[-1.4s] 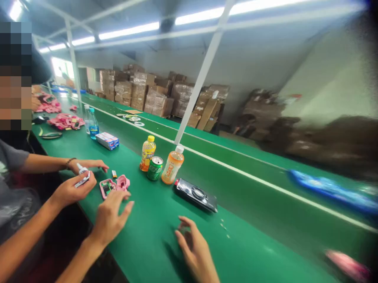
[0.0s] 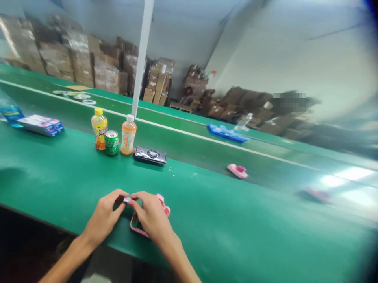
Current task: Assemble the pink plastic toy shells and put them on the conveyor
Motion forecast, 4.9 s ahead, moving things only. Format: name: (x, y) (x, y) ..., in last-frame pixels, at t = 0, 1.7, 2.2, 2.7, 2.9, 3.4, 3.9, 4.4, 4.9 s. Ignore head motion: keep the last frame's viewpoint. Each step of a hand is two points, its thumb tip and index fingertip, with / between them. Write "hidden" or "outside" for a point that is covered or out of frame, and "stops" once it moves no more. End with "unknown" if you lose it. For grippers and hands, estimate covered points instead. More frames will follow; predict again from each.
pink toy camera shell: (148, 217) (144, 218) (143, 214) (144, 213) (145, 213) (144, 212) (143, 216) (142, 211) (140, 217)
small silver battery: (127, 200) (146, 216) (142, 220) (142, 208) (143, 205) (148, 203) (154, 209) (151, 216) (147, 224)
left hand: (127, 200)/(130, 200) (139, 212)/(139, 198) (143, 217)/(145, 199) (134, 209)/(137, 212) (134, 210)/(138, 211) (133, 219)/(141, 210) (131, 227)/(141, 212) (133, 228)/(143, 215) (134, 229)/(135, 208)
right hand: (130, 200)/(126, 200) outside (143, 223)/(137, 224) (151, 231)/(142, 223) (151, 232)/(142, 222) (142, 230)/(138, 215) (147, 227)/(141, 217) (145, 187)/(156, 202) (133, 208)/(148, 206)

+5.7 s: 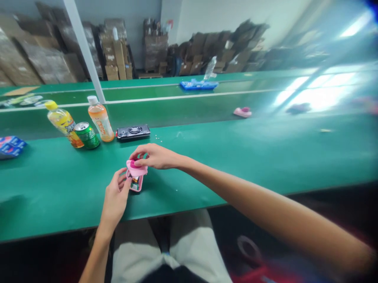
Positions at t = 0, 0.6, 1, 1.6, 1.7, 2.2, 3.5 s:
pink toy camera shell: (136, 175) (134, 174) (133, 176) (131, 167) (131, 167) (134, 164) (177, 118)
left hand: (132, 175)/(128, 169) (118, 160)/(129, 172) (114, 163)/(132, 168) (113, 159)/(129, 161) (122, 161)/(130, 160) (119, 157)/(129, 161) (161, 142)/(161, 152)
right hand: (132, 164)/(128, 163) (133, 167)/(120, 174) (127, 166)/(116, 168) (130, 172)/(139, 169) (130, 171)/(140, 170) (138, 168)/(137, 165) (176, 116)/(180, 120)

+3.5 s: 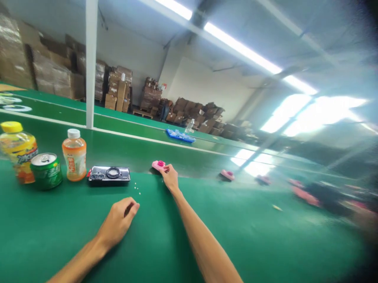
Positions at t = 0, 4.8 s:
pink toy camera shell: (159, 166) (186, 171)
left hand: (138, 201)/(135, 212) (148, 244)/(141, 244)
right hand: (159, 164)/(162, 169) (143, 199)/(136, 193)

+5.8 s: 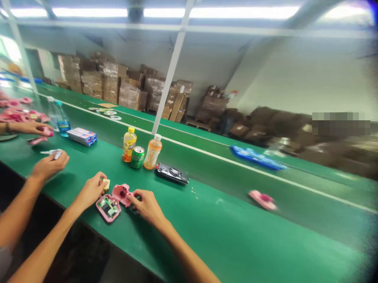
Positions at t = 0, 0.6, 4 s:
pink toy camera shell: (114, 203) (176, 234) (181, 234)
small silver battery: (106, 184) (156, 212) (180, 243)
left hand: (110, 182)/(107, 182) (162, 215)/(157, 209) (173, 250)/(177, 228)
right hand: (128, 196)/(129, 203) (159, 215)/(154, 212) (182, 255)/(180, 247)

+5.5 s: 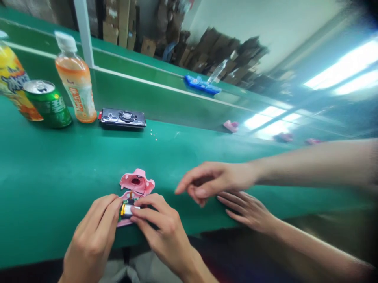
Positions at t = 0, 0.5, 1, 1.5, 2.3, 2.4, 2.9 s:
pink toy camera shell: (133, 197) (131, 199) (126, 208) (124, 202) (117, 147) (116, 138) (145, 125)
small silver battery: (128, 210) (133, 210) (128, 220) (124, 207) hidden hidden hidden
left hand: (117, 213)/(123, 202) (123, 223)/(131, 206) (123, 221)/(132, 206) (120, 218)/(116, 195) (89, 145)/(113, 131) (87, 136)/(110, 123) (132, 118)/(129, 116)
right hand: (133, 214)/(126, 212) (141, 217)/(128, 208) (137, 224)/(128, 200) (104, 169)/(120, 168) (128, 130)/(127, 127) (126, 131)/(132, 138) (163, 115)/(146, 130)

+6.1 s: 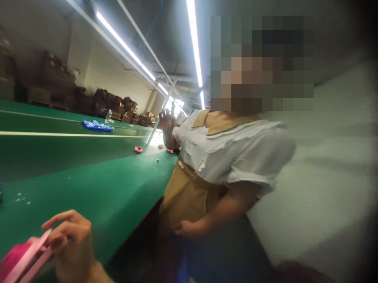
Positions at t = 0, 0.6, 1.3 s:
right hand: (51, 240)/(38, 249) (133, 175)/(137, 173) (36, 245)/(33, 246)

